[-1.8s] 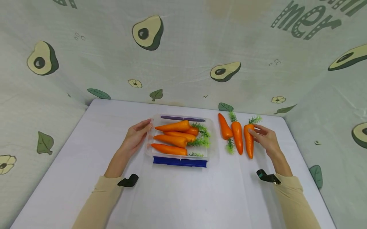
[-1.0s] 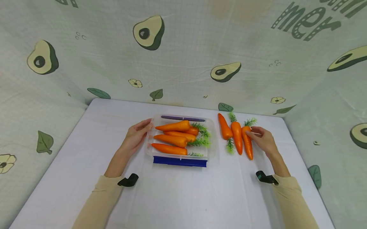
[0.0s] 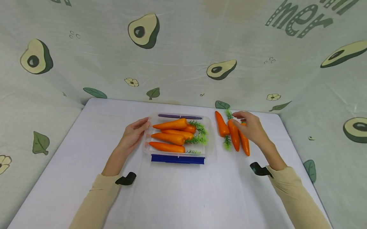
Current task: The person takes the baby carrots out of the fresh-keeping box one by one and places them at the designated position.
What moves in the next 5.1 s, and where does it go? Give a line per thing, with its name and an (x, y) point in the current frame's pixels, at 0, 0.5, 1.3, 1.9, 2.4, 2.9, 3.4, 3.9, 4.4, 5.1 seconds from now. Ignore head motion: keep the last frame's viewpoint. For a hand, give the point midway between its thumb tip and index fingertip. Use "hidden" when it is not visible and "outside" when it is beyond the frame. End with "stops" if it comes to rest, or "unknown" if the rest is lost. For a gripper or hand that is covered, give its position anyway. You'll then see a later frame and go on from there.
orange toy carrot with green leaves: (170, 138) (170, 138) (170, 138) (170, 138) (168, 138) (174, 134) (184, 128) (194, 120) (211, 113) (232, 118)
right hand: (235, 119) (214, 119) (183, 129) (172, 140) (173, 141) (178, 140) (188, 132) (200, 125) (218, 118) (239, 123)

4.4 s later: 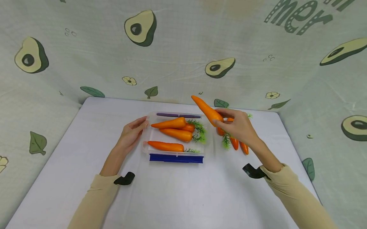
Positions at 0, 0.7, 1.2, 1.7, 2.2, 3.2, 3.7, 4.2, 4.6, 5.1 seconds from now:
orange toy carrot with green leaves: (209, 112) (231, 117) (243, 120) (255, 125) (258, 129) (254, 130) stops
right hand: (216, 117) (237, 122) (252, 126) (262, 130) (264, 135) (260, 136) (259, 131) (246, 124) (233, 119) (213, 117)

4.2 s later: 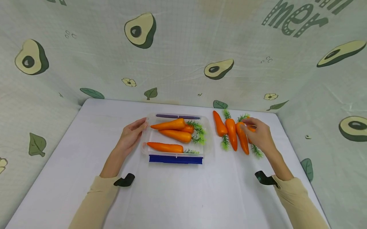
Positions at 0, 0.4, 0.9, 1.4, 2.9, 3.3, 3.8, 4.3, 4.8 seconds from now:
orange toy carrot with green leaves: (170, 124) (170, 124) (170, 124) (170, 124) (170, 127) (172, 128) (178, 126) (185, 123) (196, 119)
right hand: (245, 124) (232, 120) (212, 118) (197, 120) (176, 129) (177, 129) (183, 128) (192, 126) (204, 123)

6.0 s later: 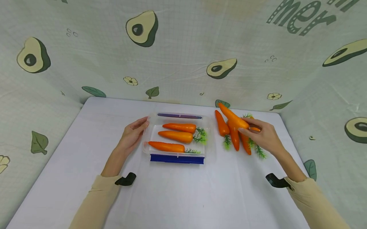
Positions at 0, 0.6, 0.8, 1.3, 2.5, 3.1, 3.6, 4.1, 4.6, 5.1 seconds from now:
orange toy carrot with green leaves: (235, 118) (253, 121) (258, 123) (266, 127) (267, 134) (268, 133) (271, 135) stops
right hand: (244, 126) (262, 129) (267, 130) (276, 136) (275, 141) (272, 136) (259, 130) (239, 124) (217, 125) (198, 130)

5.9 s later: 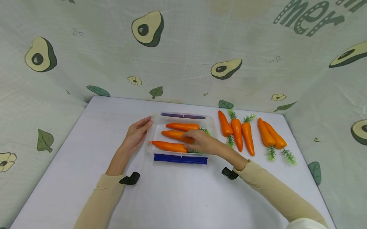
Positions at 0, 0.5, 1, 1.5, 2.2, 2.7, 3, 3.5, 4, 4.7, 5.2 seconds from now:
orange toy carrot with green leaves: (171, 147) (171, 147) (171, 148) (175, 144) (188, 134) (200, 128) (209, 125) (227, 128) (234, 137) (231, 151) (228, 155)
right hand: (182, 144) (178, 150) (178, 150) (180, 147) (194, 138) (208, 134) (219, 131) (236, 134) (244, 147) (239, 159) (235, 162)

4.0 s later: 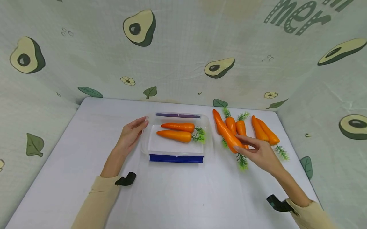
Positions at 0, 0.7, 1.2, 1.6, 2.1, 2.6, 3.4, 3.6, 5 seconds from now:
orange toy carrot with green leaves: (229, 135) (226, 149) (223, 154) stops
right hand: (238, 144) (234, 157) (230, 160) (229, 161) (231, 156) (228, 142) (207, 130) (202, 131) (183, 138)

